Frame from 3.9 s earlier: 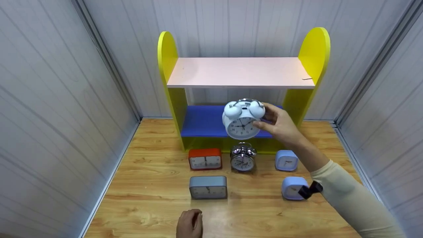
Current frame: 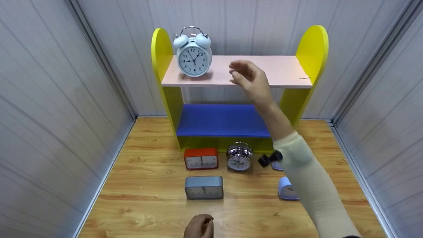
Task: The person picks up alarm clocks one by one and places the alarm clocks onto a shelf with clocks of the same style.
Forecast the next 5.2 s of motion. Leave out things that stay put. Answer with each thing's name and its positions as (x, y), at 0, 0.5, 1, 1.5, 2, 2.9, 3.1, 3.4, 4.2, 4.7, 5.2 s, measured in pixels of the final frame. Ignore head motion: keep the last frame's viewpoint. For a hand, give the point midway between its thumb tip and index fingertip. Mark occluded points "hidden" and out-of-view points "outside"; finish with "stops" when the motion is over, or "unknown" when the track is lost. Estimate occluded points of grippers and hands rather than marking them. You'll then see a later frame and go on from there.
chrome twin-bell alarm clock: (239, 157) (239, 157) (239, 157) (239, 157) (239, 157) (240, 157) (240, 157) (240, 157) (242, 156) (246, 149) (258, 132)
right hand: (229, 68) (245, 128) (252, 155) (253, 152) (245, 148) (240, 153) (240, 153) (240, 153) (243, 152) (248, 144) (260, 128)

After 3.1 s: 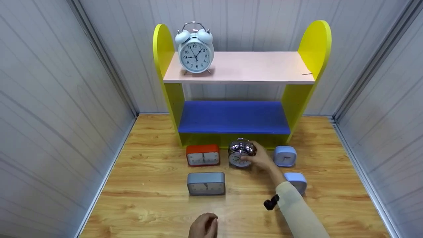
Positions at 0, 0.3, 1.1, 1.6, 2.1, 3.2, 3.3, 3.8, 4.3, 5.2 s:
chrome twin-bell alarm clock: (242, 153) (242, 153) (245, 152) (249, 145) (261, 128) (281, 77) (282, 71) (280, 51) (275, 50) (275, 49)
left hand: (215, 217) (215, 217) (216, 217) (215, 216) (214, 213) (211, 211) stops
right hand: (241, 150) (242, 150) (245, 148) (250, 140) (263, 124) (286, 69) (287, 62) (285, 40) (277, 40) (281, 34)

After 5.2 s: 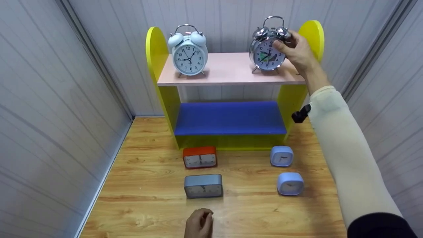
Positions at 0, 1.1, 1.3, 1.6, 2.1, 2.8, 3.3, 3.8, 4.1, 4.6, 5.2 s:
gray rectangular alarm clock: (204, 186) (204, 186) (204, 186) (204, 186) (204, 186) (204, 186) (203, 186) (203, 186) (203, 186) (203, 178) (204, 147)
left hand: (209, 212) (209, 207) (209, 206) (205, 204) (187, 194) (187, 183) (193, 183) (194, 182) (194, 183) (194, 174) (194, 144)
right hand: (274, 35) (292, 99) (288, 128) (278, 156) (269, 179) (269, 188) (270, 189) (270, 190) (269, 192) (269, 194) (269, 196)

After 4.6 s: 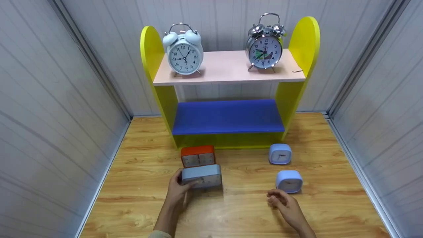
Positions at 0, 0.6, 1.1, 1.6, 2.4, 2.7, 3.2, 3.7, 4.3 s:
gray rectangular alarm clock: (202, 177) (201, 146) (202, 127) (202, 119) (199, 115) stops
left hand: (192, 174) (192, 144) (193, 123) (190, 113) (187, 110) stops

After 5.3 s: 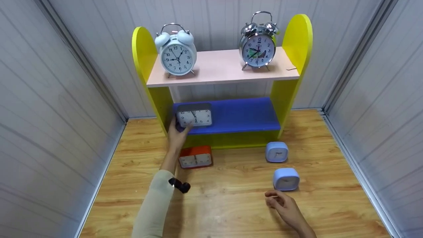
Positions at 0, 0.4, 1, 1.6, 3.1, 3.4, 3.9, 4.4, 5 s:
left hand: (181, 118) (179, 134) (191, 166) (195, 183) (196, 186) stops
right hand: (265, 194) (265, 194) (264, 191) (262, 191) (230, 160) (223, 155) (209, 151) (202, 149) (201, 150)

